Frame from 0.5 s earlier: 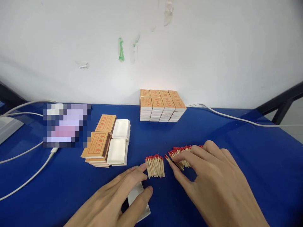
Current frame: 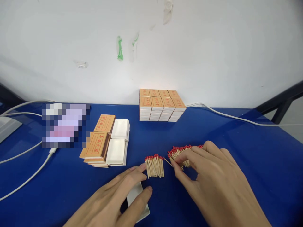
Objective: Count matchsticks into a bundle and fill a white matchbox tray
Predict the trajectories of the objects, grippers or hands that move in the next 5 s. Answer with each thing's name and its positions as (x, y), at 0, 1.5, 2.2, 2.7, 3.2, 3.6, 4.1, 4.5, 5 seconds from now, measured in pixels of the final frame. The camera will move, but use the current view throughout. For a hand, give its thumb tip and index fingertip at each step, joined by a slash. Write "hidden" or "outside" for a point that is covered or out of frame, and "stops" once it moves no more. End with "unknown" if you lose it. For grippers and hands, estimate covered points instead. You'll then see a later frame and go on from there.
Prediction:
white matchbox tray: (138, 201) (137, 201) (137, 205) (137, 205) (147, 209) (147, 203) (146, 203) stops
bundle of red-tipped matchsticks: (154, 166) (154, 166) (154, 165) (157, 162) (157, 160) (157, 161) (157, 162) (158, 166) (154, 185)
left hand: (138, 209)/(157, 190) (138, 220)/(147, 194) (139, 221)/(138, 193) (140, 222)/(141, 190) (135, 218)/(151, 193) (134, 209)/(149, 196) (135, 207)/(147, 198) (132, 204)/(147, 192) (135, 205)/(143, 183)
right hand: (181, 159)/(182, 172) (176, 158)/(174, 159) (148, 161)/(165, 166) (157, 165)/(159, 165) (156, 167)/(155, 156) (153, 164)/(154, 160) (161, 163)/(157, 172) (169, 170)/(157, 178) (171, 195)/(162, 198)

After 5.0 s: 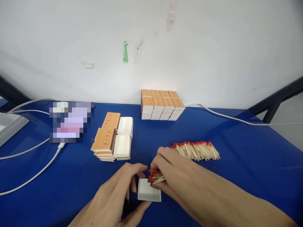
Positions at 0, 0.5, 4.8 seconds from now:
white matchbox tray: (149, 190) (145, 191) (157, 186)
bundle of red-tipped matchsticks: (156, 177) (144, 189) (158, 186)
left hand: (140, 194)/(148, 174) (140, 193)/(145, 165) (84, 107)/(57, 82)
right hand: (172, 186)/(163, 189) (150, 186)/(148, 192) (176, 167)/(166, 151)

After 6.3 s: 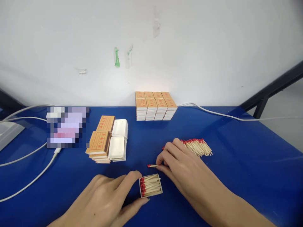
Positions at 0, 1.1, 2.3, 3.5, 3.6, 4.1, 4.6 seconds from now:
left hand: (149, 197)/(143, 182) (141, 192)/(145, 172) (134, 188)/(140, 169) (151, 199)/(147, 173) (151, 198)/(147, 174) (148, 199)/(147, 178) (143, 199)/(145, 174)
right hand: (160, 166)/(157, 170) (161, 186)/(157, 188) unknown

